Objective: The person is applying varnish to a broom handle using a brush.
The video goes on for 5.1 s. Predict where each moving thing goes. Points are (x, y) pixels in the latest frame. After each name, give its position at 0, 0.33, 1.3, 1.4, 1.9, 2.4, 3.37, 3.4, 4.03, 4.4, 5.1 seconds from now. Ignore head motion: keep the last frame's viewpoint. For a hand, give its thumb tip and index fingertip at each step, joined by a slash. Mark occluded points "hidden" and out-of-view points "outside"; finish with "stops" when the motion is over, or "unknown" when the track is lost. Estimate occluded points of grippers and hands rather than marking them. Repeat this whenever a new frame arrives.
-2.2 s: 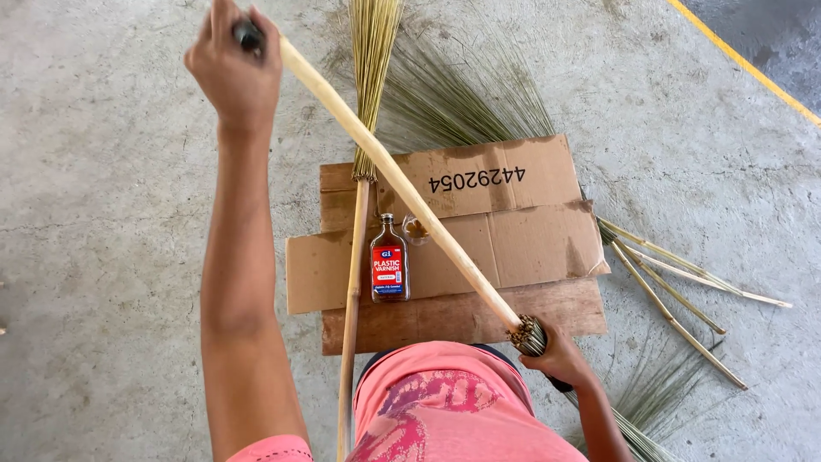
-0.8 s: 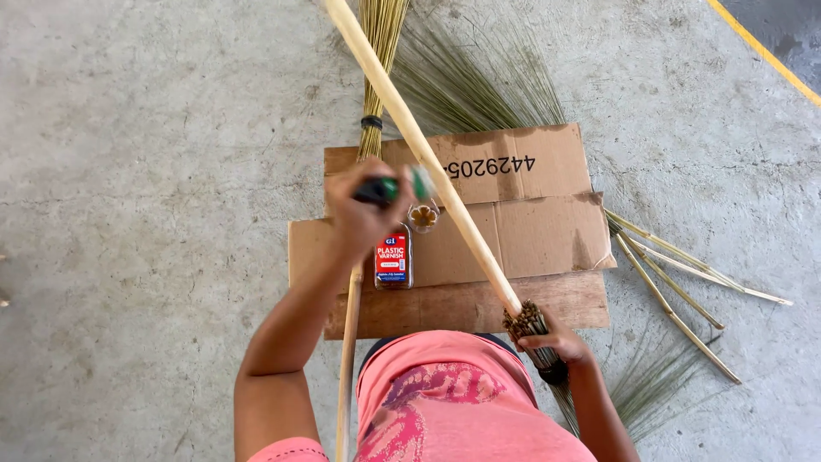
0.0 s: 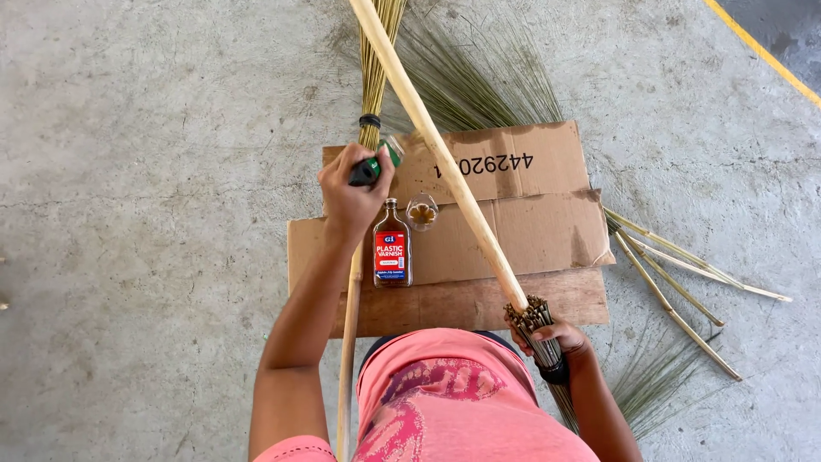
green-handled paintbrush: (377, 163) (417, 208) (410, 197) (431, 203) (440, 189) (419, 167) (414, 169) (412, 169) (382, 196) (400, 161) (375, 143)
green-bristled broom with pale handle: (526, 312) (534, 302) (528, 290) (524, 289) (523, 296) (525, 303) (509, 299) (509, 298) (518, 308) (510, 307) (508, 312)
left hand: (393, 155)/(382, 167) (427, 202)/(416, 206) (407, 188)/(396, 197) (439, 193)/(424, 201) (448, 177)/(430, 188) (430, 154)/(412, 167) (406, 160)/(400, 173) (406, 162)/(400, 175) (381, 194)/(372, 203) (414, 160)/(394, 174) (381, 135)/(370, 151)
right hand: (540, 338)/(506, 319) (547, 328)/(516, 304) (540, 313)/(507, 294) (536, 314)/(502, 295) (534, 321)/(501, 301) (540, 329)/(503, 309) (539, 318)/(497, 299) (539, 317)/(497, 299) (508, 329)/(510, 302) (496, 331)/(502, 303) (494, 333)/(501, 309)

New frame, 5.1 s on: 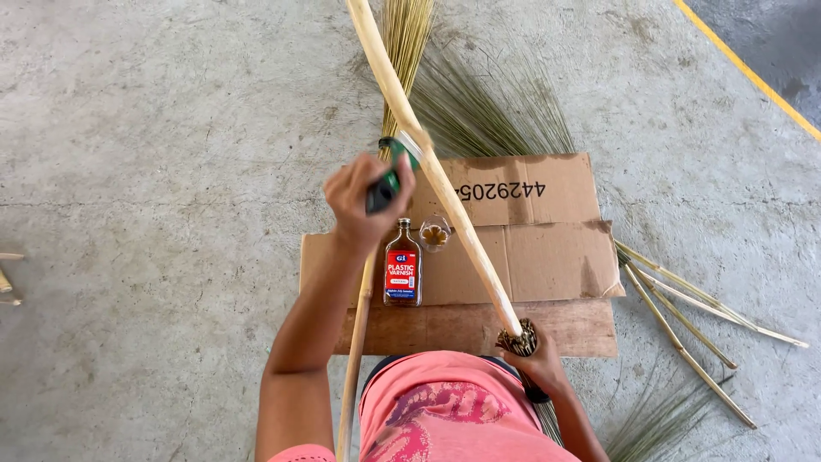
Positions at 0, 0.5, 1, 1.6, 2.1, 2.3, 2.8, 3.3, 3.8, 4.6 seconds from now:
green-handled paintbrush: (396, 164) (360, 132) (291, 52) (435, 231) (427, 229) (422, 225) (395, 99) (410, 98) (418, 77) (382, 95)
green-bristled broom with pale handle: (517, 335) (514, 338) (516, 345) (549, 345) (548, 346) (548, 345) (544, 345) (541, 348) (536, 348) (532, 359)
left hand: (403, 157)/(391, 171) (361, 113)/(351, 134) (308, 53)/(300, 76) (445, 235)/(439, 227) (432, 238)/(426, 230) (426, 230)/(418, 227) (402, 87)/(385, 95) (428, 84)/(411, 97) (436, 56)/(419, 68) (390, 69)/(375, 85)
right hand: (502, 355)/(510, 331) (501, 360)/(513, 330) (504, 364)/(514, 336) (535, 359)/(546, 346) (532, 359)/(542, 344) (533, 359)/(543, 342) (528, 360)/(538, 337) (526, 363)/(531, 340) (523, 364)/(530, 337) (529, 379)/(523, 347)

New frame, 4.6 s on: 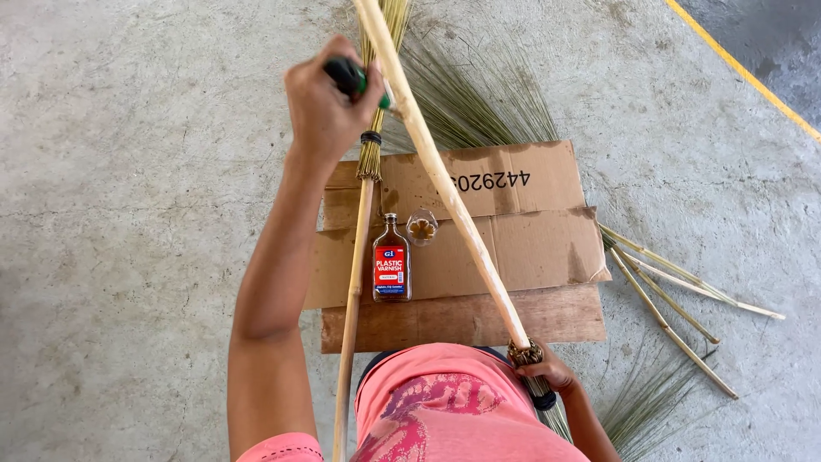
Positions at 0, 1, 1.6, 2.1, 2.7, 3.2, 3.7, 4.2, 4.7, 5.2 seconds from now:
green-handled paintbrush: (366, 87) (254, 34) (294, 224) (345, 242) (370, 246) (374, 246) (375, 248) (380, 247) (380, 247) (374, 254)
green-bristled broom with pale handle: (525, 352) (549, 355) (725, 321) (704, 354) (680, 391) (652, 299) (601, 246) (602, 240) (591, 228) (605, 234)
left hand: (373, 61)/(358, 77) (252, 13)/(246, 30) (294, 208)/(285, 219) (345, 232)/(338, 240) (375, 234)/(364, 242) (379, 234)/(367, 241) (377, 236)/(366, 245) (381, 237)/(370, 244) (381, 238)/(369, 246) (370, 247)/(361, 256)
right hand: (522, 371)/(515, 340) (542, 375)/(540, 342) (705, 343)/(741, 338) unknown

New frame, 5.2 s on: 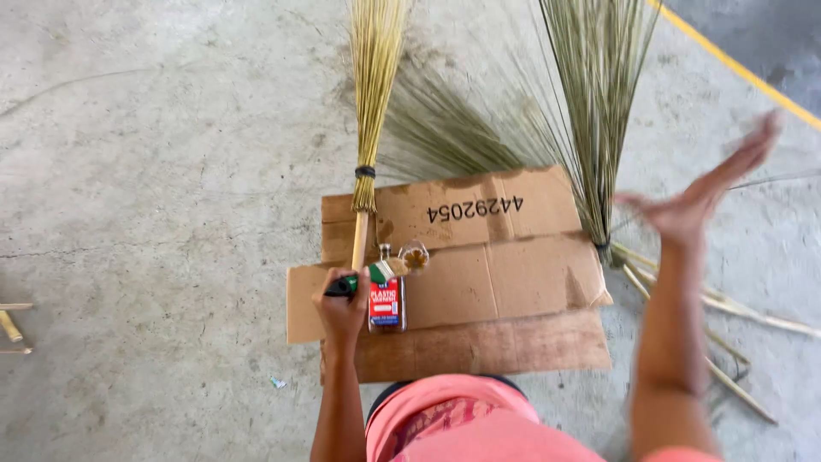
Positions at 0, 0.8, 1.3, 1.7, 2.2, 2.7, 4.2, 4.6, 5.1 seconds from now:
green-handled paintbrush: (369, 276) (390, 265) (403, 265) (406, 267) (393, 256) (320, 285) (235, 309) (85, 330) (2, 316)
green-bristled broom with pale handle: (604, 249) (619, 235) (647, 205) (628, 197) (630, 188) (589, 228) stops
yellow-bristled broom with wooden handle: (363, 216) (363, 216) (363, 216) (363, 216) (363, 216) (363, 216) (249, 174) (47, 99) (51, 15)
left hand: (365, 269)/(357, 278) (388, 257)/(379, 267) (403, 259)/(393, 267) (408, 259)/(397, 267) (404, 271)/(388, 252) (352, 293)/(345, 290) (273, 306)/(256, 308) (156, 312)/(121, 325) (116, 298)/(63, 330)
right hand: (587, 199)/(637, 156) (595, 160)/(589, 149) (596, 173)/(594, 157) (550, 176)/(565, 161) (528, 193)/(571, 145) (502, 265)/(513, 235) (500, 292)/(511, 264) (494, 292)/(502, 262) (493, 294)/(501, 265)

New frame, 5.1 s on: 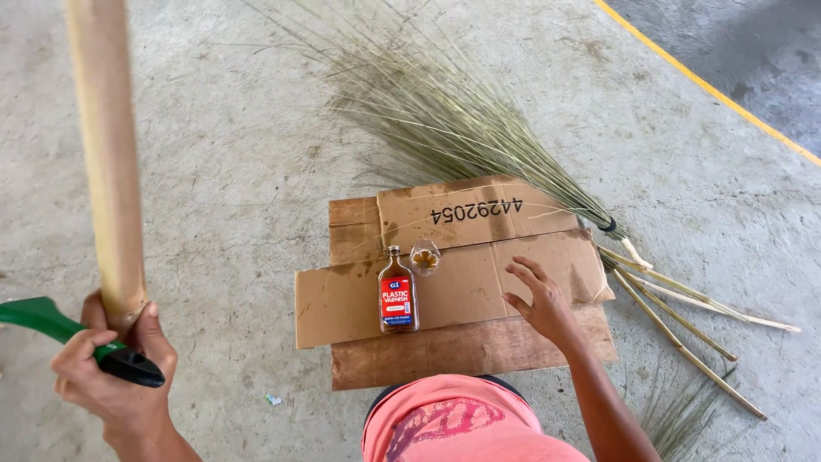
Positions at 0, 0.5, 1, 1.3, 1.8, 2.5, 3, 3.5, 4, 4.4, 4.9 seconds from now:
green-handled paintbrush: (45, 321) (166, 282) (302, 294) (339, 299) (380, 308) (422, 313) (280, 318) (292, 329) (314, 320) (343, 316) (361, 308)
yellow-bristled broom with wooden handle: (100, 38) (424, 66) (610, 220) (641, 279) (618, 365) (608, 384) (609, 378) (603, 368) (617, 405) (641, 453) (634, 433)
left hand: (150, 304)/(102, 334) (243, 299)/(206, 310) (343, 335)/(333, 333) (367, 346)/(355, 342) (387, 353)/(395, 348) (433, 363)/(433, 353) (344, 354)/(309, 346) (306, 348)/(289, 324) (334, 342)/(314, 316) (354, 329)/(339, 304) (368, 315)/(359, 311)
right hand: (504, 295)/(510, 268) (603, 249)/(634, 225) (624, 246)/(652, 210) (646, 291)/(651, 257) (614, 374)/(618, 341) (511, 374)/(519, 361) (527, 335)/(534, 331) (529, 316)/(543, 311) (551, 348)/(565, 345) (576, 393)/(586, 386) (521, 318)/(519, 291)

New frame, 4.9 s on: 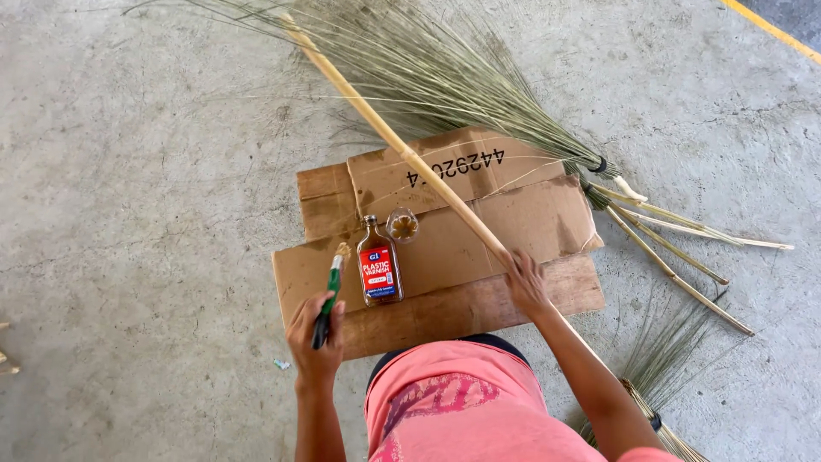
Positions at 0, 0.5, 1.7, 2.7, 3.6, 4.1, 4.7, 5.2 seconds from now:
green-handled paintbrush: (330, 293) (347, 279) (358, 257) (387, 233) (400, 227) (401, 245) (403, 252) (403, 255)
yellow-bristled broom with wooden handle: (620, 380) (439, 160) (539, 374) (437, 188) (437, 193) (453, 190) (438, 200) (447, 190)
small clear varnish cup: (403, 226) (403, 226) (403, 226) (403, 226) (403, 226) (408, 247) (412, 255) (407, 257)
left hand: (337, 299)/(328, 296) (357, 285)/(345, 278) (367, 264)/(355, 257) (393, 236)/(387, 231) (405, 233)/(404, 231) (405, 247)/(401, 247) (408, 252)/(402, 250) (410, 257)/(407, 251)
right hand: (507, 276)/(504, 249) (455, 191)/(452, 166) (470, 242)/(483, 215) (441, 210)/(450, 183) (444, 209)/(448, 188) (456, 201)/(462, 185) (443, 210)/(446, 192) (451, 201)/(455, 184)

